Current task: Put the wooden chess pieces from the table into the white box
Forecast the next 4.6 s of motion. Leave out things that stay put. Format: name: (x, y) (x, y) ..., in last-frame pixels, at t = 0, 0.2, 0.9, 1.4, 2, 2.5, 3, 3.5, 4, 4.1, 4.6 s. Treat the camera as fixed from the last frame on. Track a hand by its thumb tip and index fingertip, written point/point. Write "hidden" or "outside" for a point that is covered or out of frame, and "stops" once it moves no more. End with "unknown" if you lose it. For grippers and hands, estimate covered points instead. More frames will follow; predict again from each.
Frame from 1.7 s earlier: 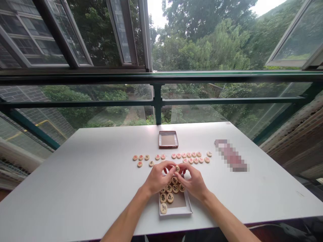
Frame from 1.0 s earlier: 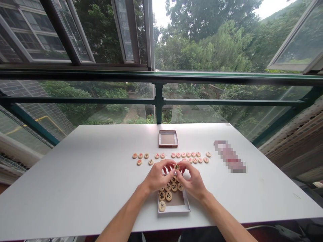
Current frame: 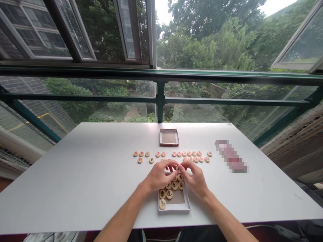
round wooden chess piece with black character: (178, 168) (178, 168) (176, 167) (177, 167) (177, 168) (185, 164) (189, 179) (190, 178) (174, 200) (172, 203) (169, 205)
left hand: (178, 172)/(180, 167) (177, 172)/(179, 166) (177, 170)/(176, 166) (176, 166)/(177, 166) (175, 166)/(177, 166) (176, 174)/(175, 173) stops
right hand: (180, 167)/(180, 168) (181, 167)/(180, 167) (180, 169)/(178, 167) (179, 170)/(176, 166) (178, 172)/(175, 166) (185, 167)/(185, 162) (191, 183)/(191, 179) (192, 181)/(193, 176) (178, 201)/(179, 202) (175, 202)/(176, 204) (171, 199)/(175, 206)

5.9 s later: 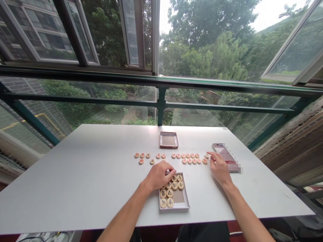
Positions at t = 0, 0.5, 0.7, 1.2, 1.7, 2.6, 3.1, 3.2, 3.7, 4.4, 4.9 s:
round wooden chess piece with black character: (207, 156) (207, 156) (211, 156) (177, 163) (174, 161) (176, 162) stops
left hand: (174, 170)/(174, 174) (174, 170)/(174, 174) (174, 170)/(174, 174) (174, 165)/(175, 169) (173, 161)/(176, 162) (175, 166)/(175, 159) (176, 167)/(176, 161) stops
right hand: (211, 158)/(206, 153) (207, 158)/(205, 154) (211, 158)/(209, 153) (177, 170)/(174, 161) (176, 169)/(174, 161) (178, 168)/(176, 159) (180, 167)/(178, 162) (180, 167)/(178, 163) (179, 168)/(177, 164) stops

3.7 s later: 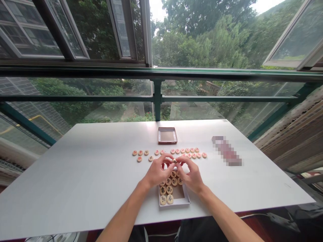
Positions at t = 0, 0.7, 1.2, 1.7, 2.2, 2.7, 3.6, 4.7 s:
round wooden chess piece with black character: (175, 161) (174, 162) (174, 161) (175, 161) (176, 163) (176, 163) (186, 173) (176, 191)
left hand: (176, 164)/(175, 160) (174, 161)/(175, 160) (174, 163)/(175, 159) (174, 165)/(176, 159) (175, 167)/(177, 161) (176, 167)/(177, 162) (173, 168)/(175, 168) (172, 168)/(173, 169)
right hand: (178, 165)/(176, 160) (176, 166)/(175, 160) (176, 166)/(176, 159) (177, 165)/(176, 160) (177, 164)/(176, 162) (178, 163)/(176, 162) (187, 173)/(183, 170) (179, 191)/(178, 194)

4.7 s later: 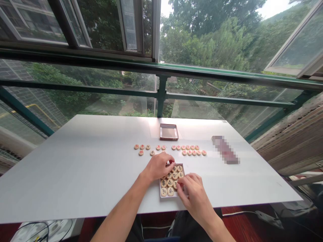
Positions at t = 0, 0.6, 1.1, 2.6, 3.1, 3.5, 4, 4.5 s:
left hand: (174, 163)/(174, 164) (174, 162)/(174, 164) (174, 162)/(174, 163) (145, 172)/(146, 172) (147, 169)/(148, 169) (153, 157)/(154, 153) (165, 154)/(167, 154) (161, 157)/(163, 157)
right hand: (180, 185)/(179, 187) (181, 195)/(173, 188) (180, 195)/(174, 190) (195, 172)/(190, 170) stops

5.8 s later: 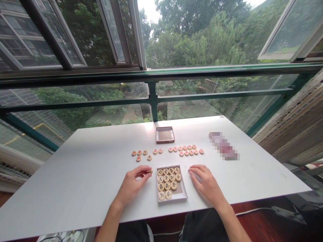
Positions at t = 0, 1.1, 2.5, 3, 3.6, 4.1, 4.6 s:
round wooden chess piece with black character: (150, 171) (159, 158) (139, 150) (137, 149) (156, 158) (156, 160) (156, 161)
left hand: (151, 174)/(151, 170) (159, 162)/(160, 155) (141, 152)/(138, 147) (138, 151)/(135, 147) (156, 160)/(156, 156) (158, 162)/(158, 156) (156, 159)/(155, 158)

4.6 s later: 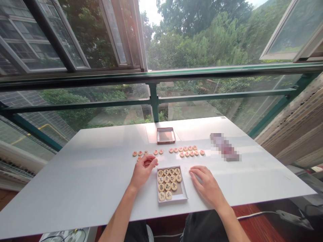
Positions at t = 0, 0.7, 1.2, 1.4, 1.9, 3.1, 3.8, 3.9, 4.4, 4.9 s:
round wooden chess piece with black character: (156, 161) (174, 181) (176, 192) stops
round wooden chess piece with black character: (150, 158) (150, 158) (150, 158) (150, 158) (150, 158) (150, 158) (150, 158) (151, 159) (156, 156) (169, 154)
left hand: (156, 159)/(155, 158) (175, 180)/(176, 179) (176, 191)/(181, 193) (176, 192)/(180, 196) (176, 189)/(178, 194) (160, 170)/(163, 170) (151, 161)/(154, 158) (152, 161)/(154, 158) (159, 159)/(158, 154) (170, 155)/(170, 152)
right hand: (193, 174)/(189, 172) (193, 173)/(189, 172) (193, 173)/(189, 172) (193, 174)/(190, 172) (193, 174)/(190, 172) (193, 173)/(190, 173) (193, 172)/(190, 173) (194, 172)/(190, 173) (193, 173)/(189, 172) (180, 160)/(175, 157)

